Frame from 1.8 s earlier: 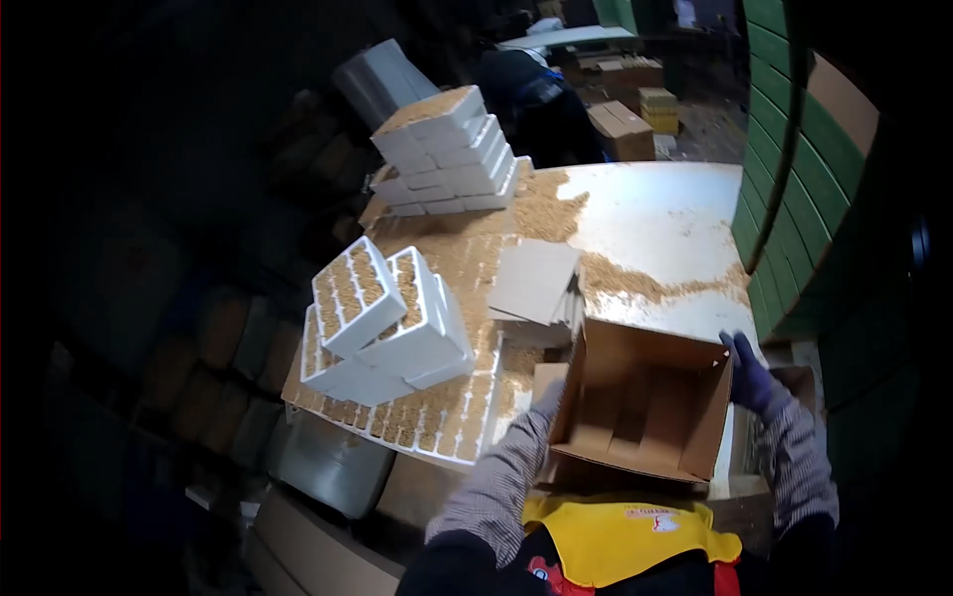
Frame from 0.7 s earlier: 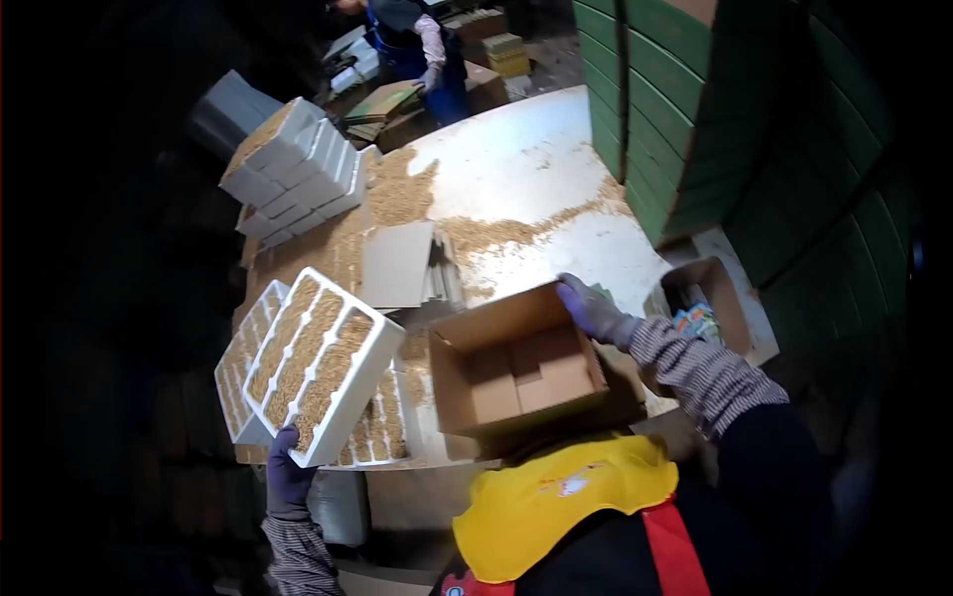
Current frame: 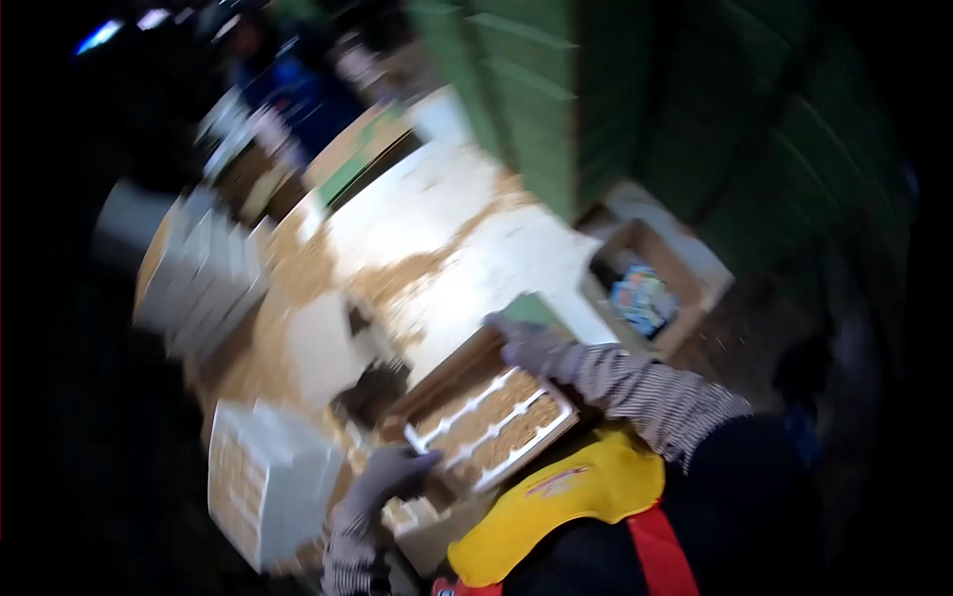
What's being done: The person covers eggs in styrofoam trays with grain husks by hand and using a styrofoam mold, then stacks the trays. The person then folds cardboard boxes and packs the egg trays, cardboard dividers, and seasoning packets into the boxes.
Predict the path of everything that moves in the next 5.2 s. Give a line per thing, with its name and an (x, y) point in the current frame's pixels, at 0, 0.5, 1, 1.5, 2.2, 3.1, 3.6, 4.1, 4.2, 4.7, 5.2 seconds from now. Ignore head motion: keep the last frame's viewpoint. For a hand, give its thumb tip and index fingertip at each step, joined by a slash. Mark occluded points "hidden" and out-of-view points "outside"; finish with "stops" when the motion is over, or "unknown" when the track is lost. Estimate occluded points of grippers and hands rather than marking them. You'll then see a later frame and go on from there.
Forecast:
green cardboard box: (479, 414) (490, 424) (490, 424) (490, 424) (482, 413) (494, 235) stops
green cardboard box: (533, 316) (533, 316) (533, 316) (533, 316) (533, 316) (484, 385) (444, 435) (474, 441) (474, 443) (473, 401) (476, 414)
styrofoam egg tray with husks: (488, 429) (512, 426) (512, 426) (512, 426) hidden hidden hidden hidden hidden hidden hidden
styrofoam egg tray with husks: (246, 477) (246, 477) (246, 477) (246, 477) (246, 477) (246, 477) (246, 477) (246, 477) (246, 477) (246, 477) (265, 481)
cardboard divider sheet: (325, 346) (320, 334) (300, 371) (440, 393) (498, 238) stops
left hand: (425, 444)/(416, 467) (347, 349)/(338, 355) (303, 427)/(291, 417) (414, 474)/(417, 453) (451, 425)/(450, 431) unknown
right hand: (507, 349)/(489, 323) (632, 290)/(644, 287) (647, 280)/(653, 281) (510, 396)/(493, 366) (526, 392)/(543, 344) unknown

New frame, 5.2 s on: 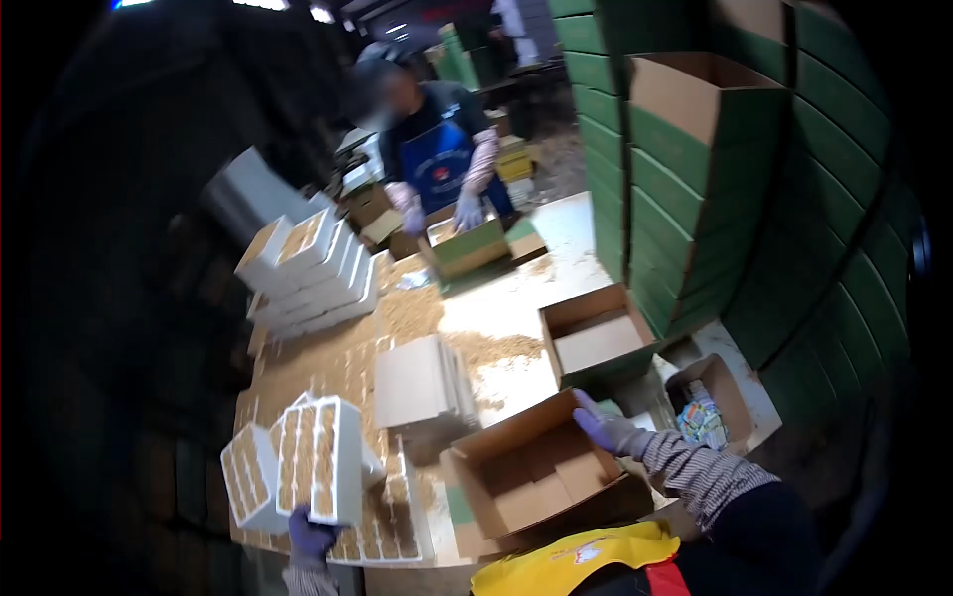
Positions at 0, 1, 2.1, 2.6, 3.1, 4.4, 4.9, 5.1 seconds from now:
green cardboard box: (539, 474) (532, 460) (520, 476) (535, 473) (514, 413) (595, 316) stops
green cardboard box: (462, 514) (462, 514) (462, 514) (462, 514) (462, 514) (462, 514) (544, 462) (545, 471)
styrofoam egg tray with husks: (317, 459) (549, 467) hidden hidden hidden hidden hidden hidden
cardboard divider sheet: (410, 381) (421, 372) (508, 452) (601, 319) stops
left hand: (306, 499)/(322, 482) (432, 381)/(409, 375) (518, 516)/(527, 507) (481, 489)/(480, 484) (456, 425)/(465, 419) (546, 343)/(544, 346) (485, 542)/(493, 513) (453, 476)/(454, 463)
right hand: (578, 416)/(580, 391) (591, 410)/(591, 394) (553, 456)/(538, 443) (570, 439)/(556, 423) (662, 352)/(658, 333) (649, 359)/(653, 354) (636, 493)/(622, 478) (605, 438)/(577, 428)

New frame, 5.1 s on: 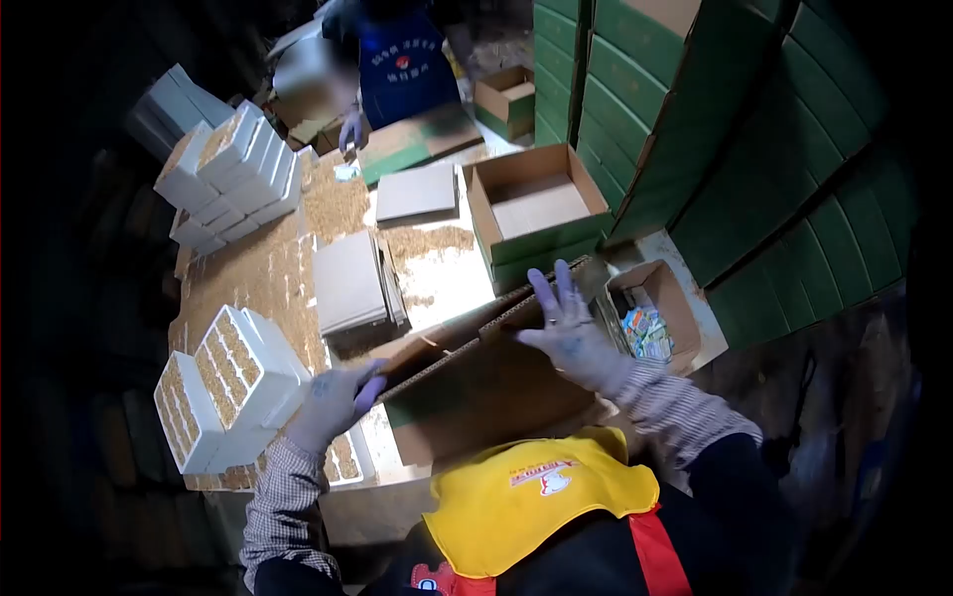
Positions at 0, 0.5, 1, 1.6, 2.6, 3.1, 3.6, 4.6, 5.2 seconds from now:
green cardboard box: (484, 372) (455, 378) (467, 379) (484, 378) (492, 380) (479, 384) (479, 384) (477, 384) (386, 196)
styrofoam egg tray with husks: (243, 362) (243, 362) (243, 362) (243, 362) (485, 365) (493, 378) (493, 378) hidden hidden
cardboard divider sheet: (348, 282) (348, 282) (348, 282) (348, 282) (348, 282) (348, 274) (320, 264) (536, 184) (536, 184)
left hand: (379, 382)/(379, 366) (423, 391)/(404, 361) (442, 392)/(426, 351) (378, 375)/(372, 379) (437, 388)/(437, 383) (394, 294)/(345, 279) (317, 321)/(306, 297) (426, 404)/(422, 389) (333, 242)/(357, 241)
right hand: (550, 336)/(517, 322) (516, 366)/(497, 369) (507, 359)/(510, 300) (535, 321)/(523, 301) (529, 279)/(519, 287) (594, 278)/(587, 277) (655, 309)/(659, 301) (536, 369)/(542, 335) (602, 242)/(584, 221)

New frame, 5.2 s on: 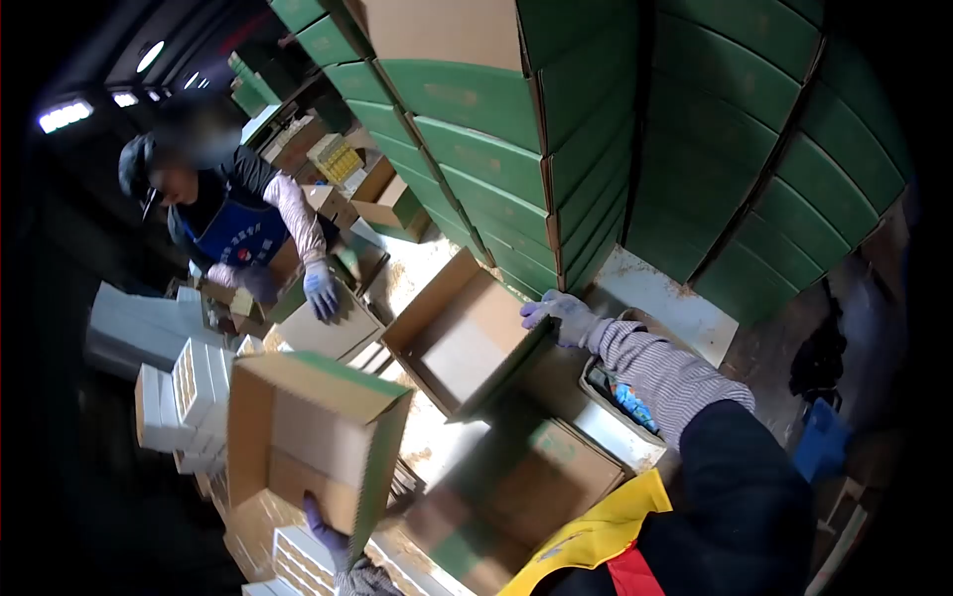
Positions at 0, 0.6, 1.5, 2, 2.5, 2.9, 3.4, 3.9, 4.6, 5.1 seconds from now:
green cardboard box: (316, 444) (445, 322) stops
green cardboard box: (506, 499) (506, 499) (480, 549) (489, 567) (486, 533) (513, 550) (501, 516) (492, 521) (514, 523) (500, 531)
styrofoam egg tray with husks: (302, 563) (302, 563) (302, 563) (302, 563) (302, 563) (302, 563) (302, 563) (347, 585) (501, 524) (510, 527)
left hand: (302, 498)/(322, 477) (487, 551)/(455, 514) (402, 580)/(381, 567) outside outside/(479, 595) (473, 583)/(458, 569) (376, 571)/(378, 557) outside (452, 566)/(454, 562) (385, 474)/(352, 478)
right hand: (556, 331)/(526, 321) (576, 454)/(552, 427) (490, 539)/(499, 543) (500, 559)/(493, 548) (501, 537)/(484, 527) (599, 563)/(549, 540) (528, 475)/(506, 445) (498, 462)/(496, 436) (507, 445)/(508, 445) (581, 417)/(579, 403)

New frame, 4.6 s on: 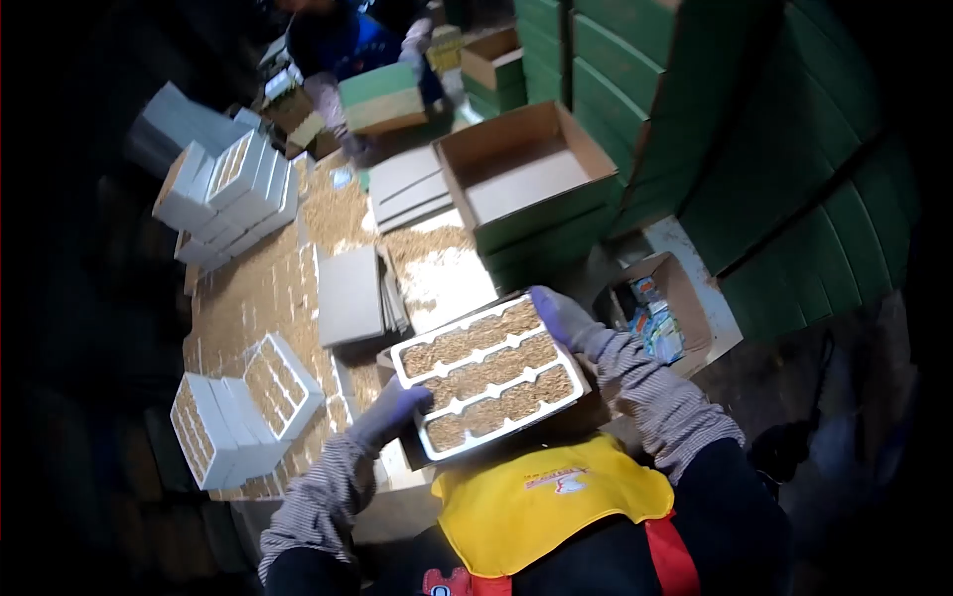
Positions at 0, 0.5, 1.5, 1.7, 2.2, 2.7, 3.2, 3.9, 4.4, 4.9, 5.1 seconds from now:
green cardboard box: (494, 387) (481, 386) (481, 386) (481, 386) (481, 386) (470, 389) (468, 393) (465, 389) (469, 393) (481, 389) (488, 380)
cardboard divider sheet: (350, 297) (359, 286) (325, 334) (303, 362) (471, 399) (467, 402) (470, 398) (468, 400) (461, 407) (509, 150) (509, 150)
seasoning packet: hidden hidden (634, 320) (651, 304) hidden hidden hidden hidden hidden hidden hidden
left hand: (426, 394)/(428, 392) (388, 303)/(354, 297) (310, 392)/(312, 378) (301, 417)/(300, 403) (459, 444)/(471, 430) (410, 416)/(413, 401) (401, 416)/(420, 406) (397, 410)/(416, 397) (388, 416)/(408, 402) (450, 399)/(452, 397) (428, 407)/(438, 405)
right hand: (532, 296)/(528, 303) (605, 300)/(604, 295) (646, 309)/(651, 307) (654, 307)/(652, 297) (530, 361)/(510, 334) (527, 394)/(514, 361) (497, 430)/(466, 391) (454, 427)/(421, 375) (470, 417)/(442, 380) (534, 380)/(543, 350) (545, 359)/(552, 328)

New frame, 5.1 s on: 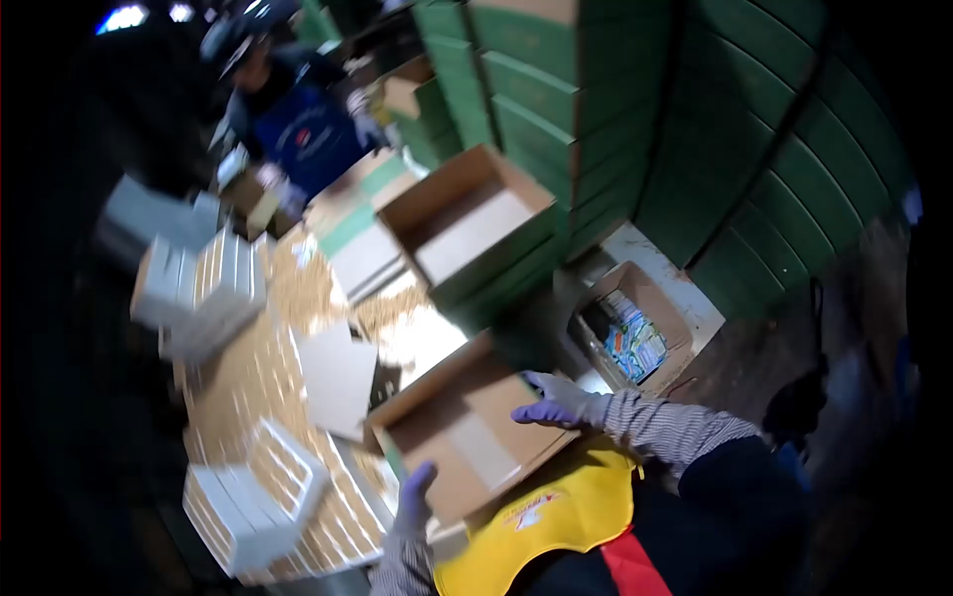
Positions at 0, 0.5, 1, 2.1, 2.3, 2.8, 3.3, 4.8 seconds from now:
green cardboard box: (474, 429) (406, 221) (452, 195) stops
green cardboard box: (552, 391) (552, 391) (552, 391) (473, 441) (493, 453) (480, 438) (475, 427) (479, 430)
styrofoam egg tray with husks: (283, 465) (283, 465) (283, 465) (283, 465) (283, 465) (283, 465) (283, 465) (463, 423)
left hand: (423, 466)/(433, 461) (344, 272)/(364, 276) (452, 500)/(425, 451) (463, 487)/(440, 469) (491, 547)/(475, 508) (449, 488)/(404, 463) (377, 397)/(372, 374) (413, 455)/(413, 455)
right hand: (526, 397)/(527, 365) (545, 250)/(538, 203) (566, 406)/(544, 373) (512, 459)/(508, 458) (529, 441)/(516, 425) (515, 411)/(507, 356) (512, 322)/(505, 349) (482, 336)/(480, 331)

